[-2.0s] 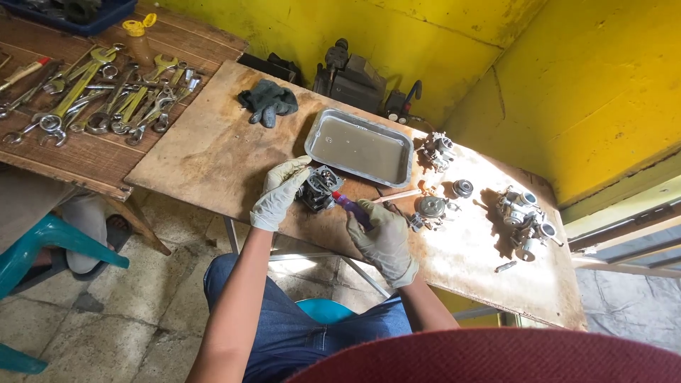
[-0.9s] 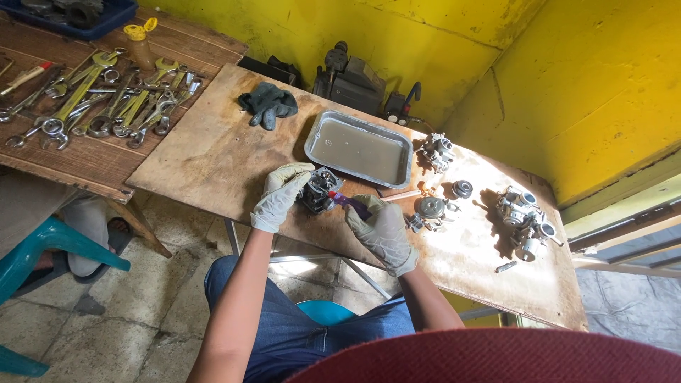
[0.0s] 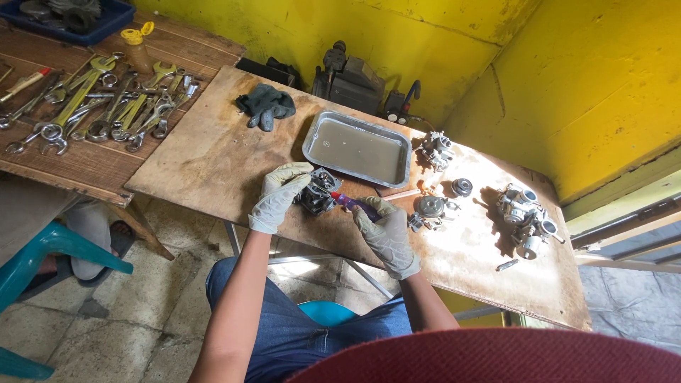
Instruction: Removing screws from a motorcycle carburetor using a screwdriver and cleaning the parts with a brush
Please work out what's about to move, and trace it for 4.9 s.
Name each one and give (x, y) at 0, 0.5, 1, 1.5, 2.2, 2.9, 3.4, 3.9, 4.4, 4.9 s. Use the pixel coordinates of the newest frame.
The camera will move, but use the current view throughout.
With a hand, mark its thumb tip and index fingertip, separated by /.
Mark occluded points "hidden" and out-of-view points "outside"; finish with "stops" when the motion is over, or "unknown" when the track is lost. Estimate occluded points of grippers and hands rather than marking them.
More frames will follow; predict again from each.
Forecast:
purple and red screwdriver: (346, 201) (347, 201) (349, 201) (347, 198) (352, 196) (360, 191) (373, 183) (379, 187) (382, 185) (373, 175)
right hand: (350, 207)/(355, 200) (352, 207)/(355, 203) (355, 201)/(360, 198) (353, 196)/(355, 196) (357, 191)/(357, 192) (369, 194)/(370, 192) (382, 192)/(384, 189) (385, 202)/(390, 191) (369, 201)/(367, 194) (360, 190)/(365, 193)

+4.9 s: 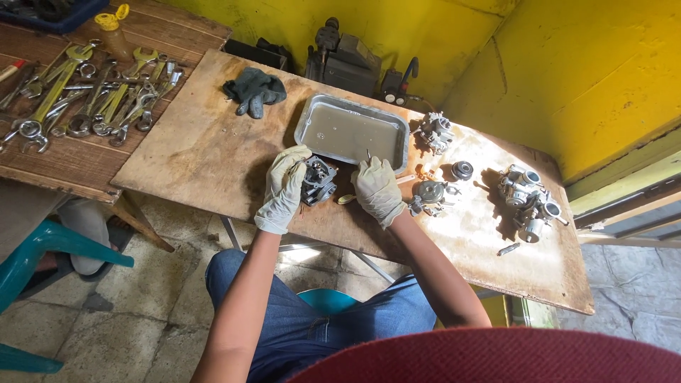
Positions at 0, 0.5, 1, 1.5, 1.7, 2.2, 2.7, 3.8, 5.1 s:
right hand: (357, 177)/(362, 180) (317, 163)/(319, 160) (314, 165)/(317, 164) (313, 166)/(316, 163) (311, 168)/(316, 162) (312, 173)/(315, 167) (316, 167)/(317, 165) (313, 170)/(315, 165) (310, 172)/(312, 165)

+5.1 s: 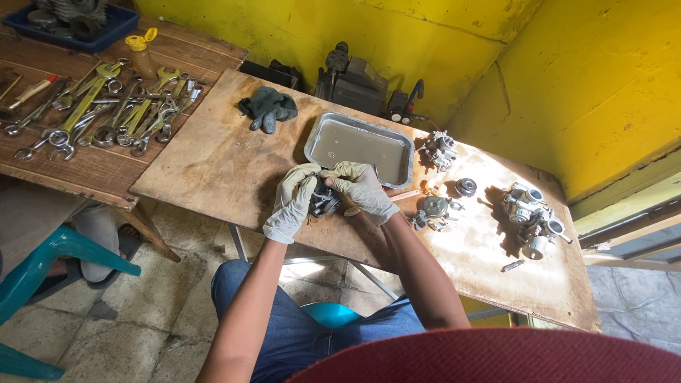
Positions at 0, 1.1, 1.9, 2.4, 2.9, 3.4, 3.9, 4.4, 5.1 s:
purple and red screwdriver: hidden (385, 224) (386, 186) (371, 152) (354, 147) (344, 142) stops
left hand: (316, 176)/(320, 170) (315, 176)/(319, 169) (316, 177)/(318, 170) (316, 177)/(318, 170) (316, 178)/(318, 169) (318, 177)/(319, 170) (319, 177)/(319, 171) (325, 182)/(321, 172) (333, 181)/(324, 172)
right hand: (319, 183)/(321, 176) (352, 165)/(352, 158) (384, 202)/(391, 185) (382, 131)/(387, 125) (359, 118)/(368, 114) (330, 131)/(347, 115) (334, 128)/(345, 94) (339, 111)/(336, 127) (349, 105)/(346, 127)

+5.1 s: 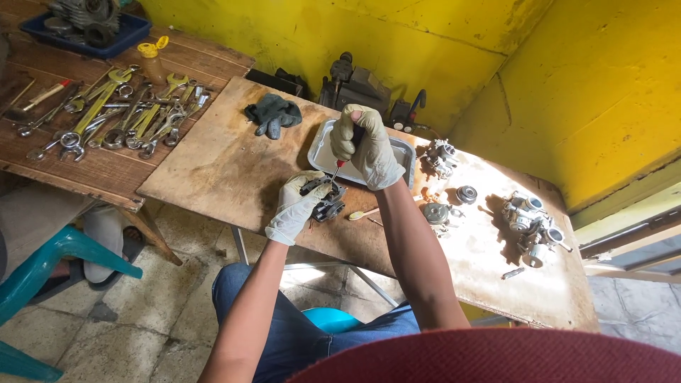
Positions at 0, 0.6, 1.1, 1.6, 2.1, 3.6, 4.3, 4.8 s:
grey metal carburetor body: (326, 199) (324, 199) (327, 199) (324, 199) (326, 196) (297, 180) (276, 172) (278, 174)
purple and red screwdriver: (346, 152) (341, 160) (339, 167) (377, 149) (394, 160) (404, 171) (405, 176) (402, 180)
left hand: (337, 187)/(327, 178) (337, 193)/(322, 179) (340, 193)/(325, 179) (335, 190)/(319, 178) (336, 190)/(324, 177) (276, 161)/(277, 167) (253, 161)/(254, 160) (249, 167)/(253, 163)
right hand: (353, 113)/(350, 134) (342, 114)/(347, 137) (346, 116)/(346, 139) (392, 121)/(381, 130) (379, 172)/(379, 168) (408, 190)/(399, 181) (401, 198)/(395, 185) (389, 178)/(393, 189)

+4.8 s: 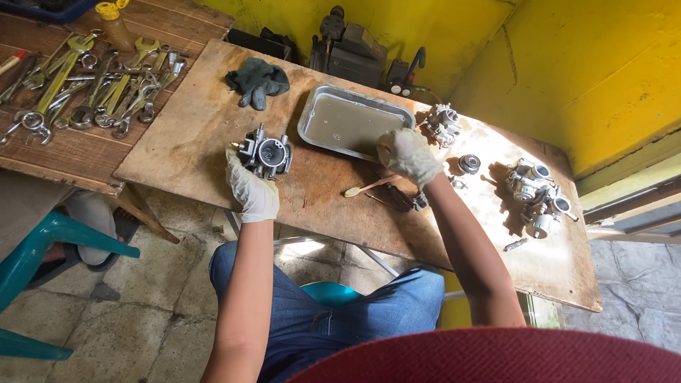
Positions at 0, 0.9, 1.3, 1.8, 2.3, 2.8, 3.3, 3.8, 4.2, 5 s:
purple and red screwdriver: (407, 158) (393, 168) stops
tiny metal carburetor screw: hidden hidden hidden hidden hidden hidden hidden (365, 142) (366, 140) (338, 172)
left hand: (232, 147)/(237, 142) (246, 140)/(243, 138) (250, 140)/(244, 138) (252, 141)/(243, 137) (254, 142)/(241, 138) (257, 143)/(242, 138) (243, 141)/(247, 144) (244, 139)/(249, 138) (244, 137)/(250, 140) (252, 138)/(253, 140)
right hand: (387, 151)/(392, 163) (362, 143)/(358, 138) (362, 141)/(357, 135) (362, 151)/(360, 144) (368, 142)/(362, 135) (368, 150)/(363, 145) (365, 148)/(361, 140) (363, 144)/(360, 139) (364, 143)/(362, 138) (343, 171)/(339, 165)

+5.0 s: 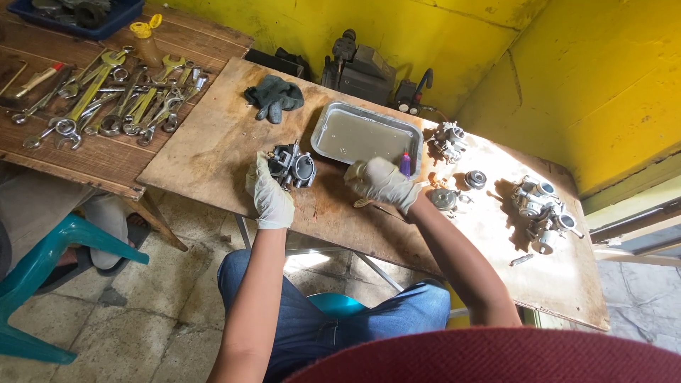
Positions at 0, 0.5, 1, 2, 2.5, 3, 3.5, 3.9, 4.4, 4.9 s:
small brass carburetor jet: hidden hidden hidden hidden hidden (372, 153) (372, 154) (358, 182) (358, 190) (358, 190)
right hand: (352, 181)/(348, 176) (368, 167)/(366, 163) (372, 159)/(375, 158) (372, 157)/(367, 153) (370, 161)/(367, 158) (369, 156)/(367, 150) (369, 160)/(369, 153) (365, 185)/(358, 180) (363, 179)/(358, 176) (375, 155)/(382, 153)

